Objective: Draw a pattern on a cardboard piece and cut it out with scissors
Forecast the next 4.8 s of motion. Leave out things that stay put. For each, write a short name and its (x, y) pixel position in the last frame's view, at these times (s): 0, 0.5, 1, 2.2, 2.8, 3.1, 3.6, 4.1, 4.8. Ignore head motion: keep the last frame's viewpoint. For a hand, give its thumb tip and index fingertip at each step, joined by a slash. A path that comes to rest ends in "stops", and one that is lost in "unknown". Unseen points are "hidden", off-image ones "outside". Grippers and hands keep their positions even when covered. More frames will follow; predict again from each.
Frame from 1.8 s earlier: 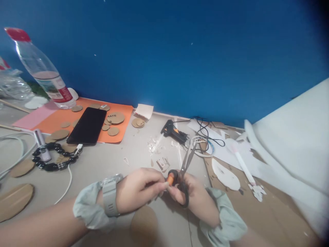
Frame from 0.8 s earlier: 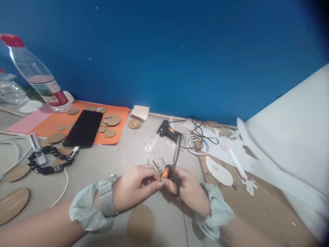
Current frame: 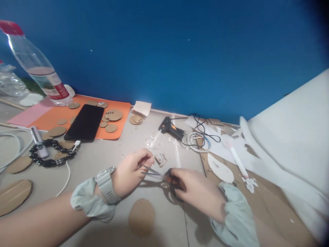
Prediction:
black and orange scissors: (166, 178) (179, 201) (180, 202) (164, 175) (163, 175) (163, 175) (163, 173) (181, 165) (178, 169)
tiny cardboard cutout: (151, 165) (162, 191) (165, 191) (156, 161) (156, 160) (156, 160) (156, 160) (162, 170) (162, 176)
left hand: (153, 159)/(152, 166) (165, 182)/(159, 197) (166, 187)/(163, 193) (155, 158)/(154, 165) (156, 158)/(155, 163) (156, 158)/(155, 163) (155, 158)/(155, 162) (159, 169)/(161, 174) (159, 177)/(162, 181)
right hand: (179, 187)/(176, 187) (171, 192)/(166, 191) (174, 189)/(168, 191) (166, 185)/(162, 191) (166, 184)/(162, 192) (164, 184)/(162, 192) (162, 181)/(164, 192) (165, 171)/(167, 171) (162, 174)/(166, 177)

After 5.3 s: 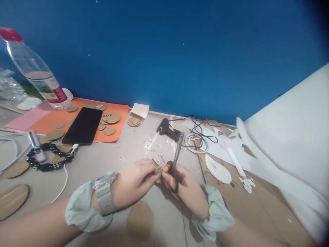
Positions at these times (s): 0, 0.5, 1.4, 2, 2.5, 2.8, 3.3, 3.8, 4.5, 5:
black and orange scissors: (174, 167) (174, 166) (186, 157) (177, 158) (168, 158) (172, 160) (180, 165) (183, 158) (173, 167) (177, 163)
tiny cardboard cutout: (160, 174) (125, 157) hidden hidden hidden hidden (124, 158) stops
small cardboard piece with drawn pattern: (159, 161) (159, 161) (159, 161) (159, 161) (159, 163) (159, 162) (159, 164) (161, 175) (158, 175) (159, 169)
left hand: (156, 173)/(158, 181) (128, 151)/(125, 155) (147, 158)/(148, 157) (149, 158)/(155, 157) (153, 163)/(156, 162) (152, 160)/(157, 150) (158, 168)/(154, 177) (159, 171)/(156, 186) (158, 168)/(152, 179) (158, 165)/(158, 167)
right hand: (162, 171)/(165, 176) (163, 171)/(165, 173) (172, 160)/(173, 161) (169, 161)/(169, 156) (168, 165)/(168, 165) (164, 167)/(166, 168) (164, 170)/(166, 170) (170, 162)/(171, 165) (161, 176)/(165, 180) (162, 171)/(168, 174)

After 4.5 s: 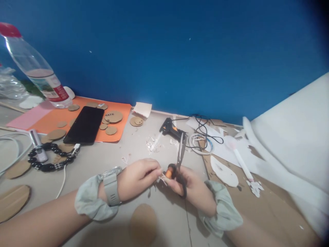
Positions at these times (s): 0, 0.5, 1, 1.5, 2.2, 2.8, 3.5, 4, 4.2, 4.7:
black and orange scissors: (178, 169) (181, 165) (181, 166) (181, 169) (168, 174) stops
small cardboard piece with drawn pattern: (162, 178) (163, 171) (164, 171) (164, 174) (156, 158) stops
left hand: (162, 170)/(155, 181) (162, 168)/(161, 169) (161, 174)/(155, 182) (164, 173)/(160, 183) (155, 158)/(158, 167) (155, 159)/(156, 169) stops
right hand: (165, 178)/(169, 182) (166, 173)/(172, 176) (167, 172)/(171, 176) (167, 175)/(171, 179) (170, 185)/(161, 191) (172, 186)/(161, 191) (171, 185)/(161, 189) (169, 185)/(160, 190) (170, 187)/(161, 190) (171, 187)/(163, 192)

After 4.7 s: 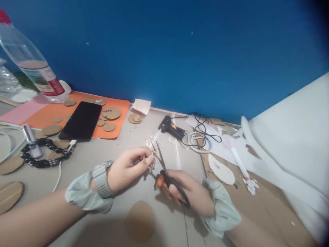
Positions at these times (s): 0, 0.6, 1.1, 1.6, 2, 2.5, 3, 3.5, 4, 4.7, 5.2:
left hand: (153, 157)/(153, 167) (153, 156)/(154, 163) (153, 156)/(154, 165) (152, 154)/(153, 164) (151, 154)/(151, 165) (152, 155)/(151, 164) (151, 154)/(149, 164) (152, 155)/(150, 165) (152, 155)/(148, 164) (151, 154)/(148, 161) (152, 156)/(150, 162)
right hand: (169, 185)/(160, 189) (167, 184)/(161, 190) (167, 186)/(160, 190) (165, 184)/(165, 192) (164, 184)/(165, 193) (162, 183)/(165, 191) (160, 182)/(167, 191) (159, 182)/(166, 190) (159, 182)/(169, 190) (159, 183)/(171, 191) (159, 185)/(166, 192)

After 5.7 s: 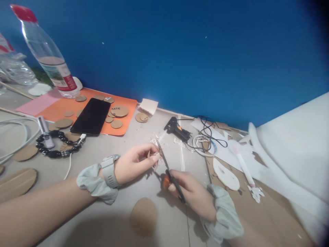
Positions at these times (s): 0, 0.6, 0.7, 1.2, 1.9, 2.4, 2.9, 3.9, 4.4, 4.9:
left hand: (160, 156)/(157, 163) (161, 155)/(157, 162) (161, 155)/(157, 162) (160, 155)/(156, 160) (162, 157)/(158, 165) (161, 155)/(156, 162) (160, 155)/(157, 154) (157, 154)/(156, 167) stops

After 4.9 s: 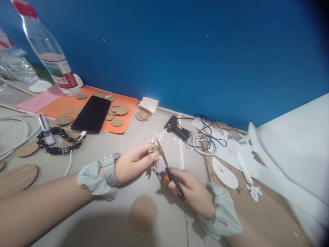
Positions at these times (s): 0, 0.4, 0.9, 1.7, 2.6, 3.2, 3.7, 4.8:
left hand: (159, 153)/(157, 165) (155, 148)/(157, 158) (158, 152)/(157, 165) (158, 152)/(156, 162) (159, 151)/(158, 158) (158, 152)/(158, 156) (158, 151)/(157, 157) (158, 154)/(157, 166)

